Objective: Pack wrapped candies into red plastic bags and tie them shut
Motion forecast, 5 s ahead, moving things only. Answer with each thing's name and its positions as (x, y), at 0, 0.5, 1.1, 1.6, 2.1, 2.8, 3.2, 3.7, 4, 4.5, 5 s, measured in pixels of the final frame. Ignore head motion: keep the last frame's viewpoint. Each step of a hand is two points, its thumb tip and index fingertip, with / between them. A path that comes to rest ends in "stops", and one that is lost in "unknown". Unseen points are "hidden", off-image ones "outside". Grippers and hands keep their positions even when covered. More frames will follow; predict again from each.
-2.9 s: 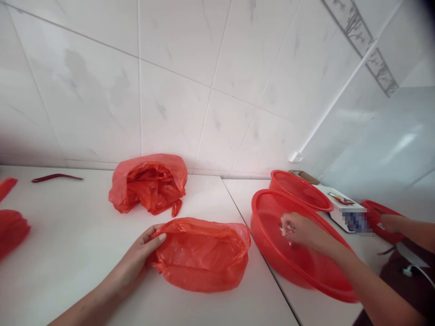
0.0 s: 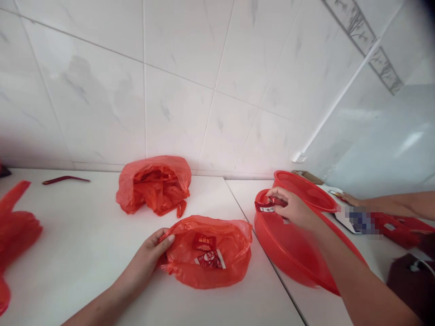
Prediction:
red plastic bag: (207, 253) (201, 253) (207, 251) (206, 251) (203, 234) (197, 201) (189, 207) (188, 227) (201, 226) stops
red and white wrapped candies: (209, 253) (209, 253) (209, 253) (208, 264) hidden hidden hidden hidden hidden hidden hidden
red wrapped candies with labels: (269, 204) (210, 248) (206, 235) (204, 236) (199, 233) hidden hidden hidden hidden hidden hidden
left hand: (177, 237)/(178, 243) (177, 236)/(180, 238) (175, 235)/(177, 240) (173, 235)/(174, 242) (170, 216)/(168, 222) (149, 172)/(143, 159) (147, 167)/(144, 164) (190, 207)/(191, 198) (200, 222)/(206, 209) (190, 206)/(190, 210) (191, 206)/(188, 210)
right hand: (277, 211)/(269, 200) (214, 244)/(201, 242) (236, 239)/(246, 224) (237, 239)/(237, 241) (240, 212)/(235, 209) (250, 175)/(244, 174) (246, 171)/(239, 187) (186, 210)/(179, 201) (202, 187)/(193, 200) (206, 214)/(198, 219) (209, 201)/(197, 194)

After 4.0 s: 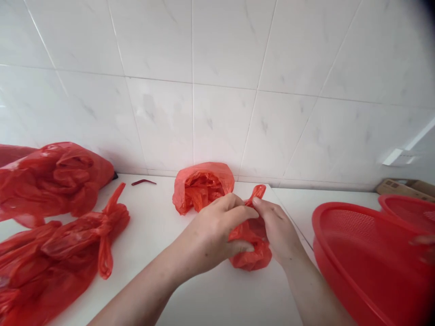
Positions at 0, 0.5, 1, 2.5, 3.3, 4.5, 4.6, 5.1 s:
red plastic bag: (251, 244) (251, 240) (248, 240) (198, 270) (33, 276) (46, 249) stops
red plastic bag: hidden hidden hidden hidden hidden (226, 219) (229, 223) (238, 224)
left hand: (250, 238)/(257, 224) (236, 217)/(237, 222) (237, 216)/(234, 221) (188, 255)/(209, 244) (48, 252)/(54, 241) (224, 233)/(222, 200) (226, 235)/(225, 203) (212, 219)/(218, 219)
right hand: (250, 197)/(240, 210) (256, 229)/(247, 233) (258, 213)/(243, 203) (257, 214)/(255, 211) (256, 215)/(253, 212) (229, 222)/(230, 227) (233, 221)/(235, 225) (253, 209)/(252, 215)

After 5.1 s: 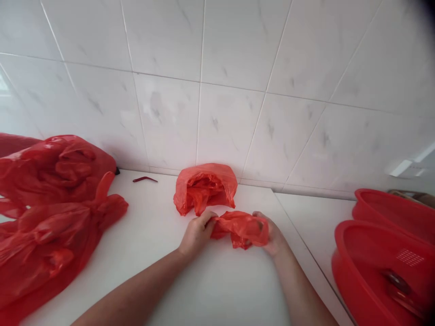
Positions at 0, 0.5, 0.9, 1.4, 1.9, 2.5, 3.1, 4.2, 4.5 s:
red plastic bag: (240, 228) (240, 227) (243, 229) (235, 238) (232, 227) (235, 222) (242, 224) (241, 269) (241, 267)
left hand: (213, 221)/(219, 222) (225, 228)/(221, 230) (213, 219)/(212, 218) (218, 231)/(221, 230) (224, 224)/(220, 229) (211, 213)/(213, 216) (207, 211)/(210, 203) (211, 286)/(239, 280) (234, 267)/(245, 273)
right hand: (256, 214)/(254, 220) (249, 231)/(241, 223) (268, 225)/(265, 225) (262, 236)/(255, 222) (247, 227)/(249, 229) (277, 222)/(285, 212) (257, 233)/(265, 229) (270, 251)/(264, 236) (267, 250)/(257, 234)

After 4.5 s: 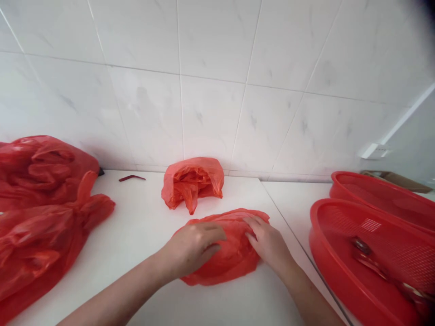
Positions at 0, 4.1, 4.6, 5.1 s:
red and silver wrapped candies: hidden hidden (347, 220) (240, 232)
left hand: (217, 246)/(228, 251) (198, 220)/(196, 226) stops

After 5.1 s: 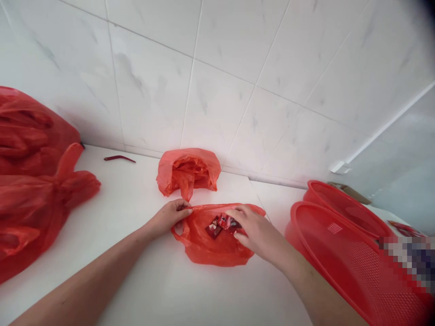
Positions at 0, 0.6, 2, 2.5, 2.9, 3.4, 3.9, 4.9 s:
red plastic bag: (215, 236) (217, 238) (215, 237) (217, 239) (220, 239) (218, 239) (221, 239) (236, 230)
red and silver wrapped candies: (233, 223) (225, 238) (225, 238) (225, 238) (225, 238) (225, 238) (227, 240) hidden
small red and gold wrapped candy: hidden hidden (361, 307) (300, 280) (262, 262) (222, 244) (224, 249) hidden
left hand: (194, 210)/(190, 214) (195, 211)/(191, 214) (197, 212)/(191, 217) (197, 212)/(191, 217) (196, 212)/(191, 216) (195, 210)/(191, 214) (186, 213)/(186, 196) (223, 177)/(236, 181)
right hand: (242, 231)/(229, 217) (247, 236)/(247, 234) (280, 243)/(278, 234) (375, 221)/(348, 225) unknown

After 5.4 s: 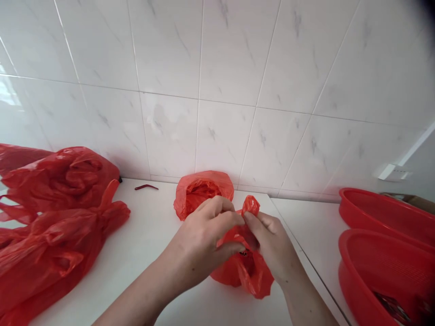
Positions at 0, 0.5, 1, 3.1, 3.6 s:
red plastic bag: (241, 258) (244, 263) (244, 263) (239, 269) (238, 271)
left hand: (237, 238)/(245, 228) (229, 224)/(231, 231) (233, 223)/(232, 229) (233, 272)/(239, 275) (228, 271)/(231, 275)
right hand: (243, 212)/(247, 235) (257, 220)/(241, 237) (251, 222)/(239, 213) (244, 256)/(242, 264) (237, 263)/(237, 256)

